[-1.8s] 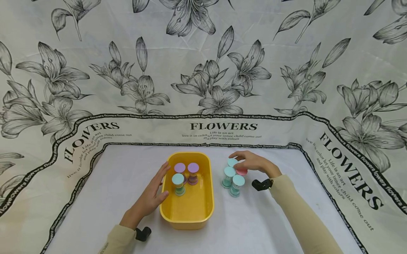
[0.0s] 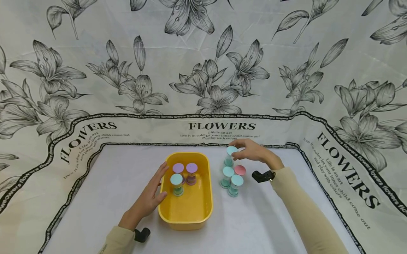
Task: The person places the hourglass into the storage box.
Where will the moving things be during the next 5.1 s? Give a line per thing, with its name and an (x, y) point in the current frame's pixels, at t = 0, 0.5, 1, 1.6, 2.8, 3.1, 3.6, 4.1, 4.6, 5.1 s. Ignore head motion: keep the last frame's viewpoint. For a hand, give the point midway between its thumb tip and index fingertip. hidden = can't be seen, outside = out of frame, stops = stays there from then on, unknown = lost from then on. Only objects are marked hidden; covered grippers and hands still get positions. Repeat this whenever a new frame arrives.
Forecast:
mint green hourglass: (230, 157) (222, 152) (210, 154) (196, 169) (191, 184) stops
right hand: (236, 151) (228, 146) (215, 149) (201, 163) (195, 181) (194, 183) (195, 181) (196, 180) (195, 175) (205, 163)

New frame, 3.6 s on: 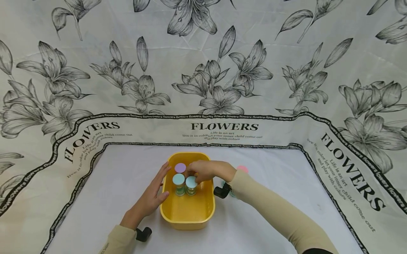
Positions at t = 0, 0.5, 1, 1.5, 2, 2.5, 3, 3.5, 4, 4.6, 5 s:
right hand: (197, 181) (198, 180) (197, 176) (207, 163) (236, 159) (247, 167) (245, 169) (245, 169) (245, 171) (247, 167) (246, 159)

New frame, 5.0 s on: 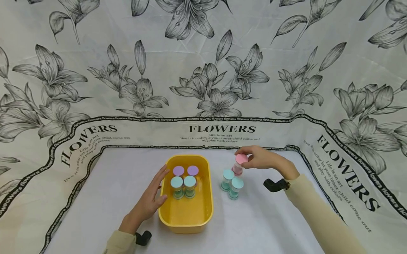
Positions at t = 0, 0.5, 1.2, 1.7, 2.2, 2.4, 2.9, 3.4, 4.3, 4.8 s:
pink hourglass: (239, 164) (233, 157) (209, 160) (193, 179) (183, 195) (182, 199) (180, 201) (179, 201) stops
right hand: (244, 161) (237, 153) (213, 156) (196, 176) (186, 192) (186, 197) (182, 199) (181, 200) (180, 192) (195, 168)

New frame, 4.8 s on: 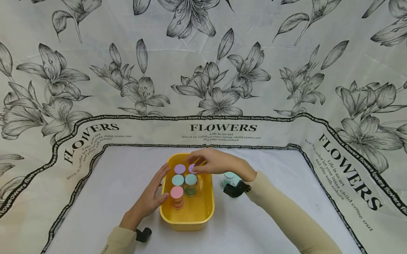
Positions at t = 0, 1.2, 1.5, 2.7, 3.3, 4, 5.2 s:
mint green hourglass: (226, 179) (226, 179) (226, 179) (229, 178) (229, 178) (228, 176) (221, 159)
right hand: (196, 166) (230, 166) (231, 168) (231, 173) (230, 173) (231, 170) (226, 156)

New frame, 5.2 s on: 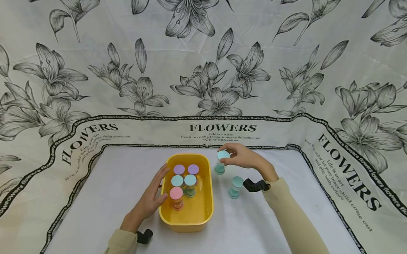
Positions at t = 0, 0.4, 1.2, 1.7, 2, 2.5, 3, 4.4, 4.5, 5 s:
mint green hourglass: (221, 162) (220, 160) (209, 165) (201, 174) (197, 180) (193, 189) (192, 197) stops
right hand: (225, 156) (223, 155) (211, 162) (203, 172) (200, 178) (197, 189) (196, 197) stops

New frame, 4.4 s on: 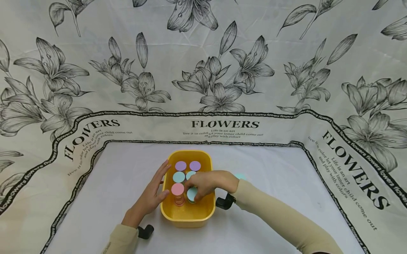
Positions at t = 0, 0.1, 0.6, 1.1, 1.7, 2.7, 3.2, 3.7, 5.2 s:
left hand: (178, 176) (178, 176) (178, 177) (178, 176) (179, 176) (177, 176) (178, 176) (184, 170) (184, 172)
right hand: (197, 197) (197, 197) (197, 196) (197, 187) (220, 164) (247, 176) (246, 178) (245, 178) (240, 177)

